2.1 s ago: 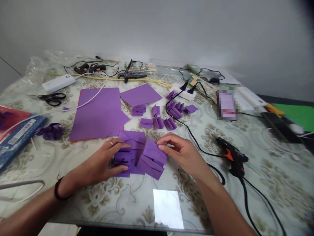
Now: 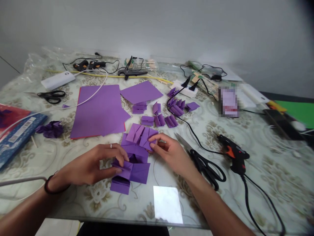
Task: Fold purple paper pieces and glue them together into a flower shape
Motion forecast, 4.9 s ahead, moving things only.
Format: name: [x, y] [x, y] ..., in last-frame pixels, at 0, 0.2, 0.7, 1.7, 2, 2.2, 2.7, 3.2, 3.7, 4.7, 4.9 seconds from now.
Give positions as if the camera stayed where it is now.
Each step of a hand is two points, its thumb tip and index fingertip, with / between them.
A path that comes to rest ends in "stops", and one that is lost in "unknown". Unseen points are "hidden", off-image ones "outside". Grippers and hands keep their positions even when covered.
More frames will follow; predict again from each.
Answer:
folded purple paper square: [141, 136] [141, 136] [141, 137] [141, 137] [140, 136] [140, 137] [136, 143] [132, 147] stops
left hand: [122, 168]/[123, 170] [117, 176]/[119, 180] [119, 163]/[120, 166] [118, 162]/[117, 164] [117, 168]/[115, 171] [115, 168]/[114, 174] [118, 166]/[121, 170] [118, 149]/[125, 139] [116, 150]/[128, 142] [116, 155]/[128, 145] [117, 153]/[128, 145]
right hand: [149, 144]/[148, 142] [149, 144]/[148, 142] [149, 145]/[148, 142] [150, 145]/[148, 143] [149, 145]/[148, 143] [149, 145]/[148, 142] [146, 148]/[146, 145] [143, 153]/[140, 152] [144, 153]/[138, 148] [142, 154]/[137, 145] [142, 155]/[136, 145]

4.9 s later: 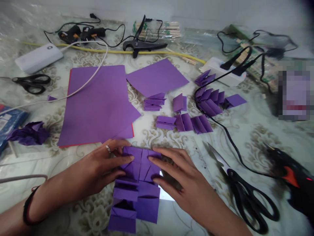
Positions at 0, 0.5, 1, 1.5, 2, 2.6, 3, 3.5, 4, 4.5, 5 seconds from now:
folded purple paper square: [140, 164] [139, 165] [139, 165] [140, 165] [143, 168] [140, 164] [138, 164] [139, 165] [138, 170] [182, 139] [172, 146]
left hand: [120, 170]/[135, 160] [120, 169]/[132, 159] [120, 167]/[135, 164] [112, 169]/[139, 166] [111, 172]/[142, 169] [103, 170]/[142, 168] [106, 170]/[140, 168] [115, 167]/[141, 165] [121, 167]/[138, 158] [121, 168]/[139, 160] [122, 182]/[137, 165]
right hand: [155, 174]/[147, 160] [151, 175]/[145, 159] [154, 175]/[147, 160] [157, 174]/[149, 159] [160, 174]/[151, 161] [155, 174]/[149, 162] [155, 174]/[148, 163] [154, 175]/[148, 163] [156, 173]/[147, 158] [206, 150]/[207, 139] [195, 154]/[190, 143]

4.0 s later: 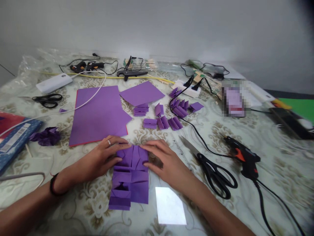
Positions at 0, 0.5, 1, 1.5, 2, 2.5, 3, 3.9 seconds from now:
folded purple paper square: [132, 157] [160, 130] [154, 137] [142, 145] [140, 147] [141, 147] [140, 150] [138, 151]
joined purple paper assembly: [130, 180] [130, 179] [130, 178] [131, 176] [127, 176] [125, 176] [127, 174] [130, 172]
left hand: [119, 156]/[131, 147] [119, 155]/[132, 148] [120, 167]/[131, 151] [119, 155]/[120, 152] [121, 165]/[122, 166] [119, 158]/[124, 160] [121, 167]/[125, 166] [129, 190]/[140, 165]
right hand: [146, 160]/[138, 148] [174, 135]/[175, 129] [168, 139]/[165, 133] [156, 145]/[151, 140] [157, 145]/[148, 142] [157, 145]/[148, 144] [156, 146]/[148, 144] [151, 150]/[142, 150]

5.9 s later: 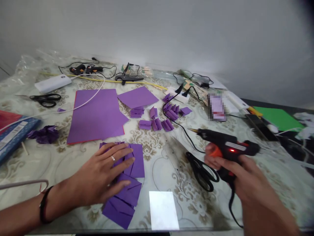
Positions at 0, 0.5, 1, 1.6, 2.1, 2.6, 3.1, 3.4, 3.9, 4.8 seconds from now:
joined purple paper assembly: [126, 159] [126, 160] [126, 160] [126, 160] [126, 160] [126, 160] [126, 160] [126, 160] [126, 160] [125, 150]
black and orange hot glue gun: [229, 146] [153, 144] [150, 149] [151, 151] [152, 151] [158, 151] [163, 151] [167, 150] [168, 150] [167, 152]
left hand: [126, 179]/[134, 164] [124, 176]/[129, 160] [125, 176]/[130, 161] [125, 176]/[131, 161] [125, 176]/[131, 161] [126, 176]/[130, 161] [125, 174]/[131, 161] [125, 174]/[131, 160] [124, 174]/[131, 160] [119, 161]/[127, 151]
right hand: [210, 152]/[210, 152] [145, 147]/[140, 144] [140, 151]/[143, 156] [140, 153]/[143, 155] [142, 153]/[147, 158] [147, 153]/[149, 157] [154, 153]/[158, 157] [159, 153]/[162, 158] [161, 154]/[165, 158] [156, 155]/[156, 152]

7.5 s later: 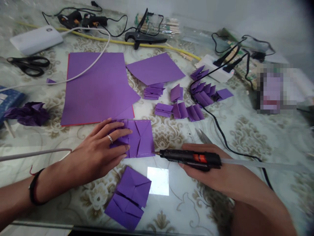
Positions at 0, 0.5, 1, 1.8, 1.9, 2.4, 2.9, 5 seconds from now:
black and orange hot glue gun: [193, 158] [192, 152] [191, 149] [188, 144] [187, 144] [183, 139] [181, 135] hidden
right hand: [184, 161]/[188, 169] [181, 155]/[187, 162] unknown

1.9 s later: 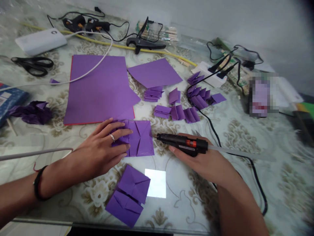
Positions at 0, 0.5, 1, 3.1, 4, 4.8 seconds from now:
folded purple paper square: [129, 195] [129, 195] [129, 195] [129, 195] [126, 208] [160, 153]
black and orange hot glue gun: [184, 142] [181, 138] [180, 134] hidden [237, 146] [237, 146]
right hand: [171, 146]/[168, 147] [168, 141]/[168, 144] [166, 137]/[169, 140] unknown

